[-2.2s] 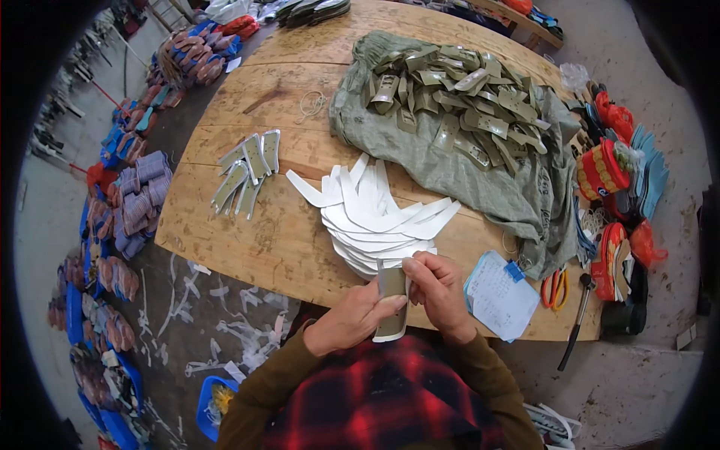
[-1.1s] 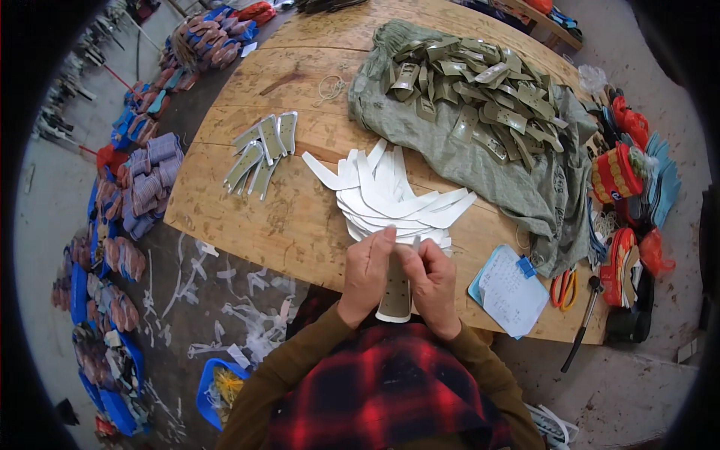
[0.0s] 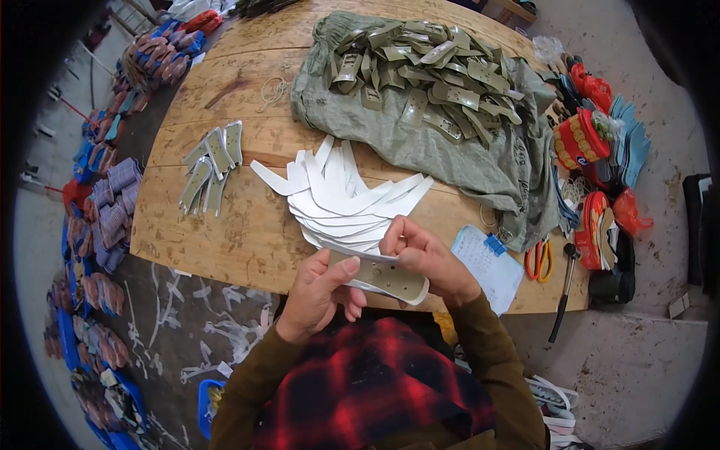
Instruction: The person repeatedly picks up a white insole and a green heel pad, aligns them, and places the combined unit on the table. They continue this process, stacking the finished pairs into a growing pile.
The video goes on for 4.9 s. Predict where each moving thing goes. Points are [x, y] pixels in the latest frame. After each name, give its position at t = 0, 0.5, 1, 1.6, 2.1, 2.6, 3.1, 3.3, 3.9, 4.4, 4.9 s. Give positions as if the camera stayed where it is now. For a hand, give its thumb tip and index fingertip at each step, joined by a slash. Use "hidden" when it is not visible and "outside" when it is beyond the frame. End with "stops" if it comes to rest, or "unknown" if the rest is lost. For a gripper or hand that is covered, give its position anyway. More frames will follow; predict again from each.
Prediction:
green heel pad with white edging: [377, 274] [368, 285] [374, 276] [369, 260] [355, 250] [366, 255] [337, 236] [214, 157] [195, 176] stops
green heel pad: [414, 108] [414, 108] [414, 108] [414, 108] [414, 108] [414, 108] [414, 108] [414, 108] [414, 108] [422, 104] [429, 101]
white V-shaped strip: hidden hidden hidden hidden hidden hidden hidden hidden [310, 182] [245, 167] [262, 212]
left hand: [352, 259]/[358, 264] [350, 284]/[353, 273] [365, 278]/[374, 290] [361, 264]/[375, 257] [331, 251]/[377, 273] [363, 269]/[384, 272] [310, 232]/[333, 245] [228, 169]/[218, 162] [300, 174]/[292, 186] [236, 163]/[248, 158] [235, 209]/[253, 194]
right hand: [388, 263]/[392, 253] [375, 274]/[392, 265] [383, 233]/[385, 243] [381, 230]/[371, 212] [380, 219]/[370, 219] [376, 241]/[367, 224] [357, 253]/[367, 200] [369, 199]/[367, 186] [337, 219]/[333, 210] [426, 114]/[414, 103] [436, 120]/[432, 114]

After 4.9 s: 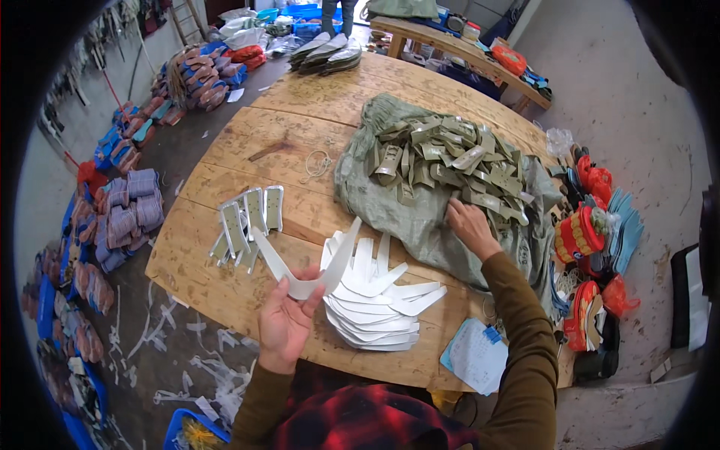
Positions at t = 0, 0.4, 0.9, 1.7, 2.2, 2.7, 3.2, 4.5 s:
green heel pad: [454, 204] [466, 210] [468, 247] [405, 343] [408, 344] [404, 366] [398, 358] [395, 364]
white V-shaped strip: [304, 288] [346, 298] [374, 329] [363, 333] [371, 331] [385, 351] [385, 343] [371, 383]
left hand: [279, 279]/[298, 270] [318, 287]/[341, 276] [348, 312]/[372, 303] [362, 334]/[386, 324] [368, 328]/[392, 323] [381, 348]/[379, 343] [380, 347]/[385, 337] [387, 340]/[385, 349]
right hand: [456, 220]/[454, 214] [468, 217]/[471, 213] [463, 251]/[468, 246] [394, 352]/[403, 335] [397, 353]/[404, 336] [403, 370]/[402, 358] [392, 368]/[399, 349] [385, 375]/[387, 356]

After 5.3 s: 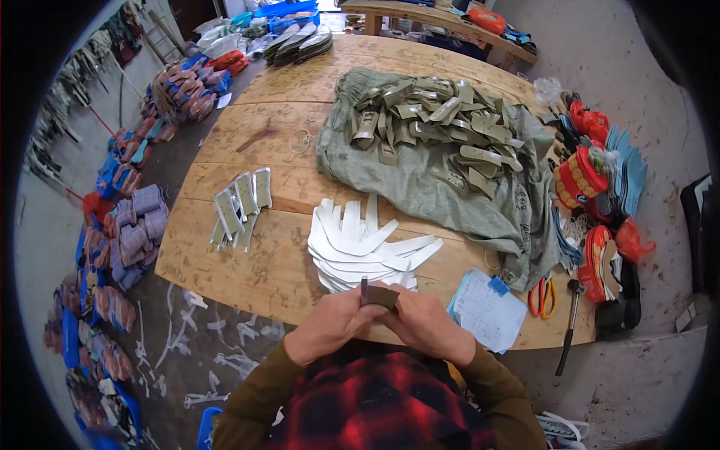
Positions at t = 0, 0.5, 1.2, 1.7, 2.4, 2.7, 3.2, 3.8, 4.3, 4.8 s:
green heel pad: [380, 297] [364, 311] [373, 302] [371, 284] [376, 306] [382, 282] [394, 341] [385, 306] [396, 308] [387, 295]
white V-shaped strip: [364, 290] [387, 271] [388, 286] [384, 275] [372, 335] [393, 321] [415, 357] [410, 292] [401, 278] [403, 264]
left hand: [378, 313]/[382, 296] [364, 311]/[362, 293] [367, 307]/[365, 293] [371, 298]/[369, 284] [374, 273]/[376, 281] [347, 257]/[364, 253] [381, 339]/[377, 338] [380, 315]/[381, 321] [393, 311]/[398, 318] [363, 288]/[389, 317]
right hand: [378, 321]/[377, 291] [390, 289]/[376, 278] [392, 290]/[380, 284] [415, 276]/[402, 265] [387, 272]/[389, 286] [387, 285]/[389, 294] [396, 327]/[394, 319] [399, 286]/[401, 288] [411, 263]/[398, 271] [399, 279]/[393, 253]

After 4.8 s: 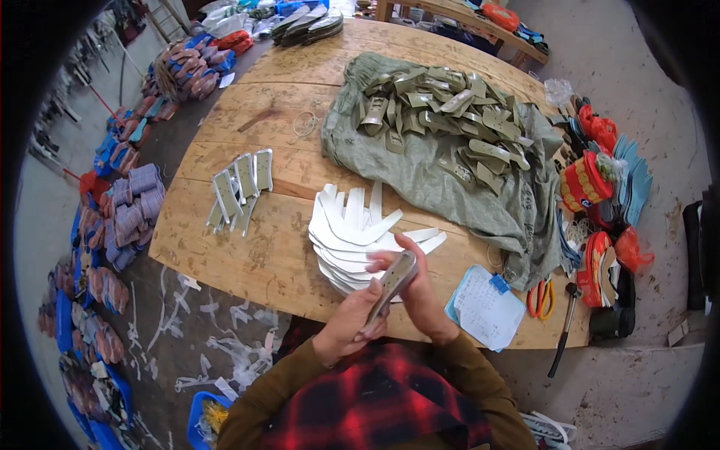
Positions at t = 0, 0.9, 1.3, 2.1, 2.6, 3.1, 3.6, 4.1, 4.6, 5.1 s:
green heel pad: [390, 288] [380, 304] [373, 290] [276, 198] stops
white V-shaped strip: [408, 256] [385, 273] [382, 261] [290, 178] stops
white V-shaped strip: hidden hidden hidden [360, 236] hidden hidden hidden [352, 262] [340, 256] [340, 254]
green woven sack: [444, 189] [444, 189] [444, 189] [444, 189] [442, 181] [439, 205] [435, 211] stops
pile of green heel pads: [448, 112] [448, 112] [448, 112] [448, 112] [449, 112] [445, 127] stops
left hand: [364, 279]/[390, 310] [377, 297]/[395, 315] [355, 275]/[387, 304] [336, 244]/[333, 225] [362, 283]/[359, 263] [362, 283]/[358, 260] [362, 284]/[360, 262] [349, 294]/[347, 282] [353, 267]/[363, 260] [329, 249]/[349, 238]
right hand: [404, 272]/[397, 244] [396, 277]/[383, 266] [372, 304]/[389, 250] [449, 209]/[452, 202] [448, 207]/[447, 204] [434, 232]/[434, 230] [459, 274]/[459, 262] [369, 262]/[368, 257] [370, 264]/[365, 250] [442, 198]/[453, 186]

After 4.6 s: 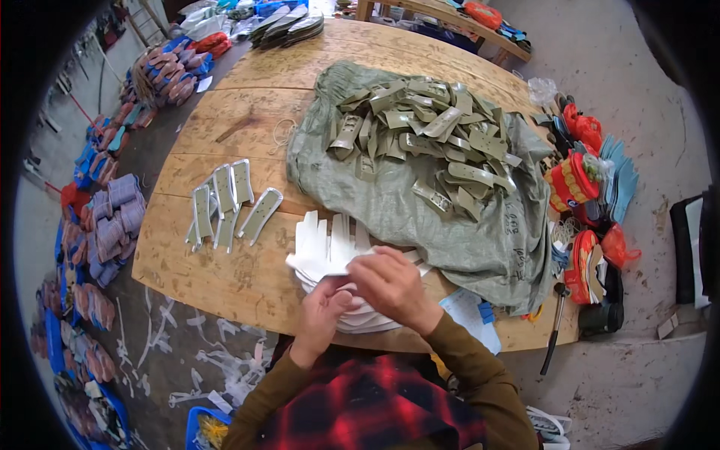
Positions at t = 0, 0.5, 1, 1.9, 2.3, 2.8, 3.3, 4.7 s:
green heel pad: [433, 198] [442, 189] [453, 218] [382, 294] [385, 295] [390, 319] [386, 339] [387, 331]
white V-shaped strip: [328, 276] [329, 273] [321, 285] [342, 311] [343, 307] [346, 281] [369, 327] [372, 313]
left hand: [343, 286]/[352, 277] [317, 270]/[337, 257] [306, 280]/[326, 263] [330, 296]/[360, 279] [331, 297]/[363, 280] [346, 294]/[370, 284] [363, 332]/[371, 318] [374, 329]/[373, 318]
right hand: [360, 281]/[355, 268] [428, 206]/[438, 193] [454, 208]/[456, 199] [370, 313]/[372, 291] [371, 313]/[376, 290] [381, 327]/[390, 312] [397, 339]/[392, 324] [371, 353]/[366, 332]

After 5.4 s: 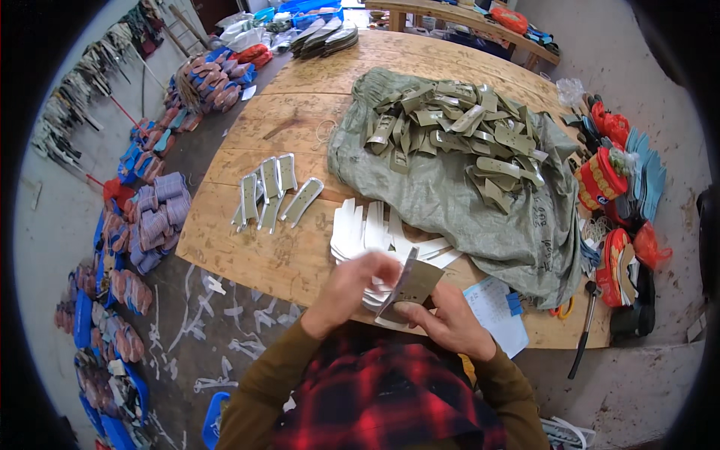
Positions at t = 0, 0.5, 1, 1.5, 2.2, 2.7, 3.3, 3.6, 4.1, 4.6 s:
green heel pad: [412, 289] [398, 284] [378, 306] [389, 292] [396, 270] [392, 306] [388, 275] [404, 314] [405, 317] [401, 300]
white V-shaped strip: [391, 301] [384, 280] [405, 273] [407, 277] [411, 261] [384, 341] [398, 311] [428, 336] [433, 337] [428, 312]
left hand: [384, 264]/[399, 280] [403, 299]/[407, 273] [380, 306]/[375, 296] [383, 291]/[378, 287] [395, 282]/[393, 273] [404, 311]/[405, 303] [381, 248]/[390, 246] [393, 314]/[390, 294] [395, 309]/[391, 319] [387, 290]/[388, 300]
right hand: [401, 309]/[399, 287] [400, 305]/[406, 268] [405, 277]/[394, 275] [406, 279]/[397, 272] [449, 260]/[431, 262] [415, 269]/[413, 276] [394, 278]/[406, 287] [407, 308]/[419, 313] [412, 303]/[415, 294] [410, 279]/[416, 275]

